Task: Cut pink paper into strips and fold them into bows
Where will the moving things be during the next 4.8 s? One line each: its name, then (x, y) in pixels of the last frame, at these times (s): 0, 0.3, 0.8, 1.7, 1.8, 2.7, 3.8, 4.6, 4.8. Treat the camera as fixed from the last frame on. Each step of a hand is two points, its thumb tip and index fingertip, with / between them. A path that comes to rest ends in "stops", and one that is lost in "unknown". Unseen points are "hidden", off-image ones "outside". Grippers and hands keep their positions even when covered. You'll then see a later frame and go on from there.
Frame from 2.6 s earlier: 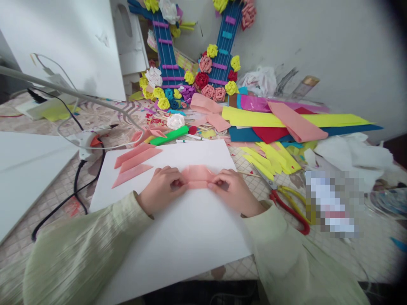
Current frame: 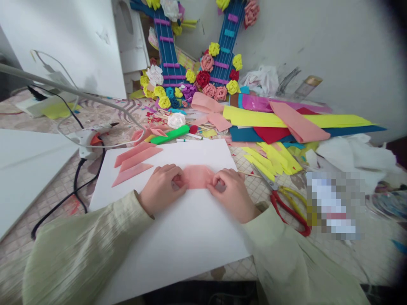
left hand: (183, 184)/(182, 183) (185, 184)/(182, 184) (184, 184)/(181, 185) (182, 186)/(181, 186) (181, 186)/(181, 186) (194, 200)/(201, 196) (192, 202)/(202, 195) (191, 201)/(202, 195) (190, 198)/(200, 190)
right hand: (212, 184)/(215, 187) (206, 190)/(196, 189) (202, 194)/(192, 190) (222, 190)/(213, 196) (221, 190)/(213, 196) (218, 190)/(208, 187) (217, 189)/(209, 184) (209, 190)/(203, 185) (213, 189)/(206, 183)

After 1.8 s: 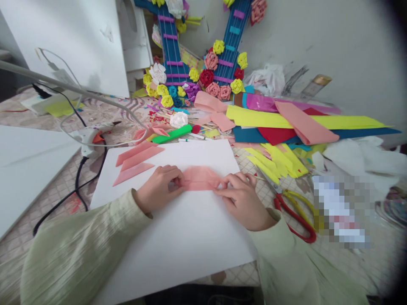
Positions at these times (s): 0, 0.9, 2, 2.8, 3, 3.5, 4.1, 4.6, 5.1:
left hand: (182, 186)/(182, 186) (194, 202)/(203, 197) (193, 204)/(203, 197) (192, 202)/(203, 197) (191, 200)/(202, 192) (189, 190)/(200, 188) (187, 186)/(193, 182) (185, 180)/(193, 176) (188, 181)/(192, 176)
right hand: (223, 192)/(214, 198) (220, 192)/(210, 189) (219, 191)/(211, 185) (211, 191)/(205, 187) (214, 191)/(208, 184) (234, 181)/(220, 174) (226, 180)/(213, 172) (226, 182)/(215, 177) (219, 188)/(212, 184)

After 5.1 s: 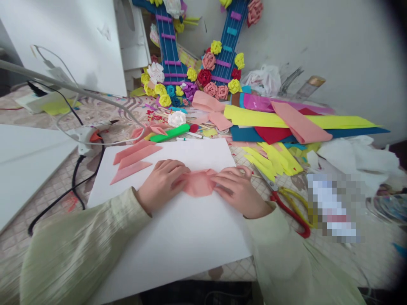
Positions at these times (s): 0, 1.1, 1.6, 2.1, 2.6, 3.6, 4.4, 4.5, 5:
left hand: (185, 179)/(190, 174) (185, 191)/(189, 191) (187, 194)/(189, 191) (187, 190)/(192, 190) (189, 192)/(193, 186) (186, 188)/(189, 188) stops
right hand: (216, 185)/(209, 182) (214, 189)/(211, 191) (213, 188)/(209, 191) (217, 187)/(214, 184) (216, 187)/(210, 188) (215, 189)/(214, 190) stops

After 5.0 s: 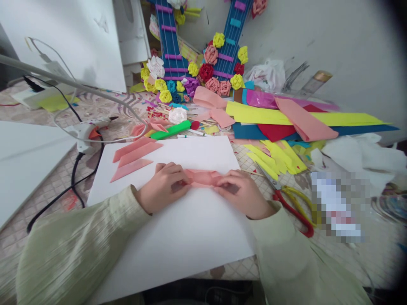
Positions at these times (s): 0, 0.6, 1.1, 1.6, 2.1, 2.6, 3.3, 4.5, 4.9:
left hand: (187, 186)/(190, 187) (190, 185)/(189, 185) (189, 184)/(187, 185) (190, 183)/(187, 187) (190, 183)/(186, 187) (189, 183)/(185, 184) (190, 184)/(185, 184) (184, 183)/(182, 182) (180, 179)/(184, 182)
right hand: (216, 188)/(217, 189) (216, 187)/(217, 189) (215, 185)/(217, 189) (215, 184)/(218, 189) (215, 183)/(218, 190) (215, 184)/(216, 189) (203, 194)/(194, 189) (224, 191)/(214, 195) (224, 191)/(214, 195)

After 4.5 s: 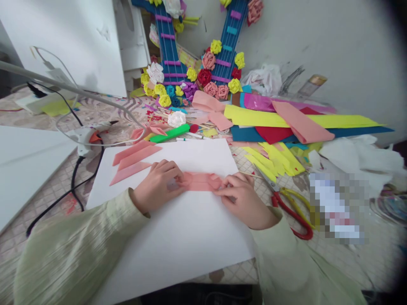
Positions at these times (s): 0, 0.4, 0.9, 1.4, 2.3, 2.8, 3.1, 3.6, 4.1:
left hand: (183, 186)/(180, 185) (179, 182)/(183, 185) (182, 183)/(188, 187) (181, 179)/(188, 178) (205, 172)/(206, 172) (207, 172)/(208, 174) (205, 173)/(208, 175) (202, 175)/(210, 178) (187, 171)/(195, 174)
right hand: (223, 194)/(213, 198) (222, 194)/(213, 198) (224, 193)/(211, 197) (228, 180)/(218, 177) (218, 182)/(212, 179) (215, 184)/(209, 179) stops

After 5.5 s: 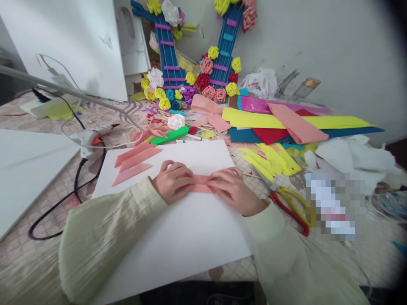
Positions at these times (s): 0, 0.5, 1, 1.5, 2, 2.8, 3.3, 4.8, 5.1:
left hand: (189, 185)/(194, 185) (191, 188)/(193, 187) (192, 187)/(193, 186) (190, 185)/(193, 184) (186, 177)/(196, 177) (190, 179)/(193, 181) (191, 185)/(194, 179) (195, 185)/(196, 188) (194, 183)/(194, 185)
right hand: (216, 187)/(206, 188) (215, 189)/(208, 192) (213, 189)/(207, 189) (213, 188)/(207, 187) (211, 180)/(207, 176) (210, 179)/(209, 179) (210, 183)/(209, 180) (213, 184)/(210, 184) (222, 177)/(220, 176)

